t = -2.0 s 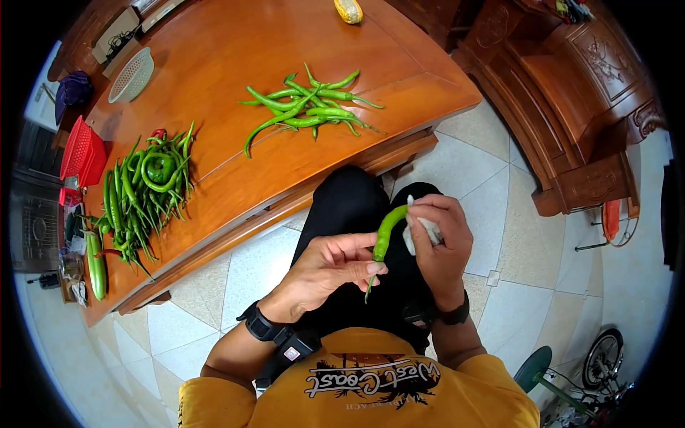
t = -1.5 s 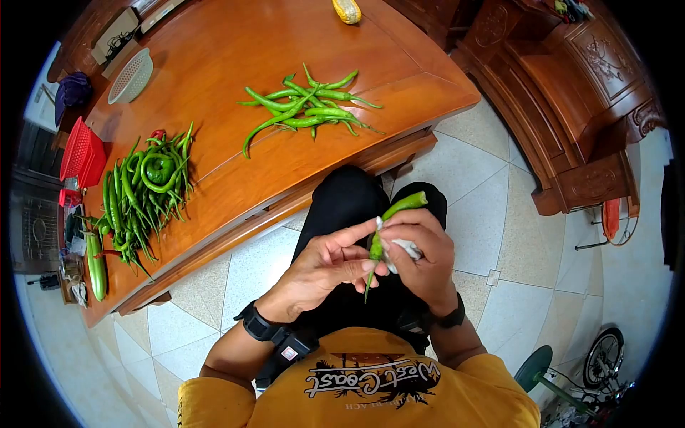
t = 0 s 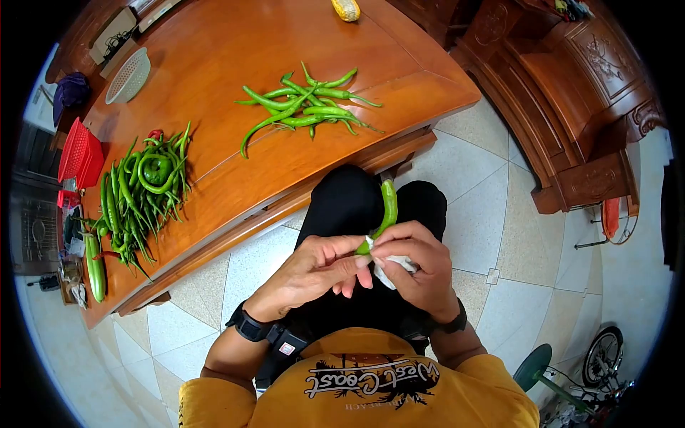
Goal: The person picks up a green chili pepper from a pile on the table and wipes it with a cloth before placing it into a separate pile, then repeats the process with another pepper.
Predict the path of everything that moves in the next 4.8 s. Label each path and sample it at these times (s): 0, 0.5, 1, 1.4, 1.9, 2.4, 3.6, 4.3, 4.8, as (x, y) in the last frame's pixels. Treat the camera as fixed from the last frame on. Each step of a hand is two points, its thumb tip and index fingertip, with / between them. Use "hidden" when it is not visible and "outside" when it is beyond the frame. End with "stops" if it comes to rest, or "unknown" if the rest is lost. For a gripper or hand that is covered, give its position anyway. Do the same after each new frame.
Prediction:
green chili pepper: (389, 221) (387, 261) (384, 249) (381, 239) (383, 246) (370, 266) (402, 243) (386, 236) (398, 228)
white cloth: (392, 265) (402, 236) (376, 248) (397, 237) (395, 245) hidden (396, 236) (414, 230) (401, 244)
left hand: (367, 258)/(381, 247) (369, 269)/(384, 267) (355, 252)/(372, 252) (356, 262)/(378, 260) (363, 264)/(380, 268) (366, 265)/(386, 270) (374, 277)/(386, 257) (364, 267)/(356, 265) (370, 265)/(366, 268)
right hand: (378, 261)/(377, 253) (413, 230)/(408, 211) (365, 267)/(360, 228) (398, 232)/(384, 216) (400, 233)/(385, 222) (373, 259)/(364, 250) (407, 233)/(401, 192) (397, 236)/(414, 183) (387, 254)/(384, 202)

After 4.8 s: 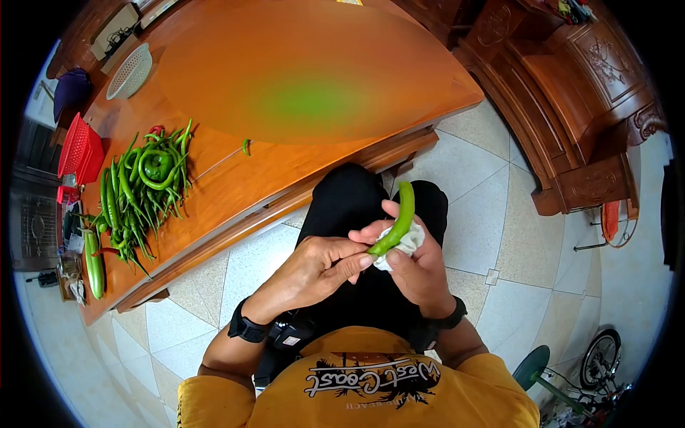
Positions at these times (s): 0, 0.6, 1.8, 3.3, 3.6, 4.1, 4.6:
white cloth: (404, 243) (417, 236) (418, 229) (419, 230) (416, 230) (421, 233) (409, 232)
right hand: (390, 253)/(387, 201) (402, 244)/(402, 191) (422, 231)/(415, 193) (426, 227)/(415, 197) (413, 232)/(401, 202) (424, 228)/(416, 198) (396, 240)/(388, 203)

